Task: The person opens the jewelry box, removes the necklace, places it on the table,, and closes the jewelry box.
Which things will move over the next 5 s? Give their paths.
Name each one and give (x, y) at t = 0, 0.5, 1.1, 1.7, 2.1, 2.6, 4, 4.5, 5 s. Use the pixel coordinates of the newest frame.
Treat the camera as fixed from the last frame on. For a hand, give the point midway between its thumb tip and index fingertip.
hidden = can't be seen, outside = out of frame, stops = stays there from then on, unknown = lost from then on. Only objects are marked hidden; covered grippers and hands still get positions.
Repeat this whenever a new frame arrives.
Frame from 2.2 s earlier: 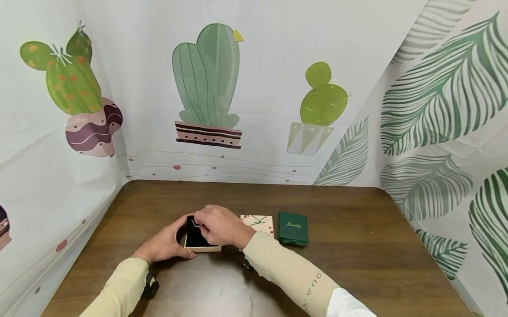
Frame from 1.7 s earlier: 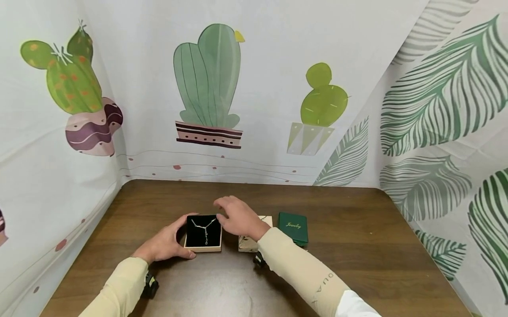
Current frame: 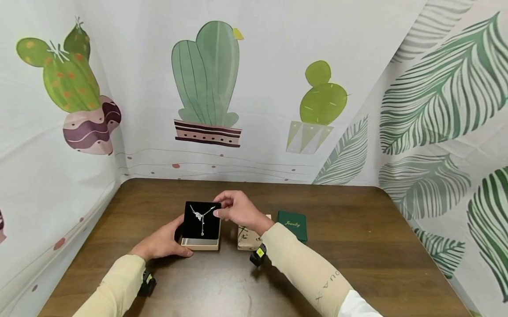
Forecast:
silver pendant necklace: (202, 217) (201, 215) (197, 215) (197, 211) (190, 206) (195, 208) (201, 203) (204, 201) (203, 199)
left hand: (194, 232) (177, 221) (189, 219) (192, 216) (191, 216) (189, 217) (193, 219) stops
right hand: (215, 209) (214, 208) (212, 207) (198, 210) (198, 211) (197, 206) (201, 199) (205, 197) (204, 196)

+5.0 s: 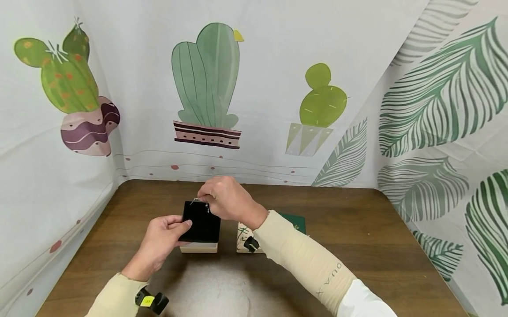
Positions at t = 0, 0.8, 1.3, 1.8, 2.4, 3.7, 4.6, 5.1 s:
black velvet insert pad: (200, 222) (200, 223) (200, 223) (200, 224) (200, 225) (198, 227) (197, 232) (197, 232)
silver pendant necklace: (203, 202) (202, 200) (202, 199) (203, 197) (204, 194) (204, 190) (219, 179) (221, 177)
right hand: (203, 198) (203, 196) (203, 195) (203, 193) (204, 189) (204, 181) (221, 157) (228, 150)

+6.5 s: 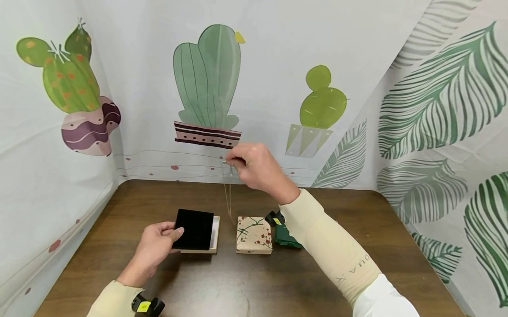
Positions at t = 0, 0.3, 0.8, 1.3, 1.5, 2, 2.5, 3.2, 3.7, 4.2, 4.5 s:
black velvet insert pad: (193, 230) (193, 231) (191, 231) (191, 231) (189, 231) (188, 232) (189, 232) (192, 233) (195, 232) (200, 232) (205, 232)
silver pendant necklace: (229, 189) (222, 189) (220, 193) (224, 198) (224, 197) (225, 191) (223, 222) (225, 238) (222, 252) stops
left hand: (181, 228) (181, 229) (179, 229) (179, 230) (178, 230) (176, 230) (178, 232) (181, 233) (186, 232) (190, 231) (196, 232)
right hand: (229, 162) (228, 165) (229, 171) (231, 176) (232, 172) (232, 176) (233, 242) (231, 270) (226, 261) (221, 240) (219, 238)

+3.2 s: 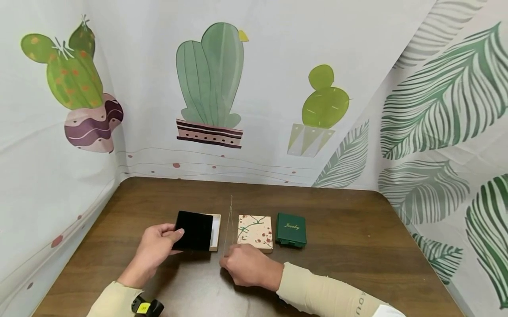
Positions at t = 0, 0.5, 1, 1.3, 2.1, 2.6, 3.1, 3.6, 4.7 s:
black velvet insert pad: (193, 231) (196, 230) (201, 230) (206, 231) (211, 230) (214, 229) stops
silver pendant necklace: (229, 236) (227, 257) stops
left hand: (183, 231) (187, 230) (191, 229) (197, 231) (202, 229) (190, 224) (189, 223) (192, 229) (193, 233)
right hand: (232, 269) (227, 259) (223, 238) (220, 236) (220, 232) stops

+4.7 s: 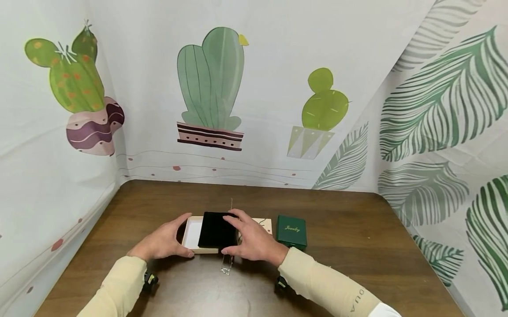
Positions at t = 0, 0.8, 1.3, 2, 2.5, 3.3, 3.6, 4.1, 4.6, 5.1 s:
black velvet insert pad: (218, 231) (214, 229) (209, 230) (206, 230) (204, 231) stops
right hand: (224, 234) (218, 234) (213, 234) (209, 235) (207, 236) stops

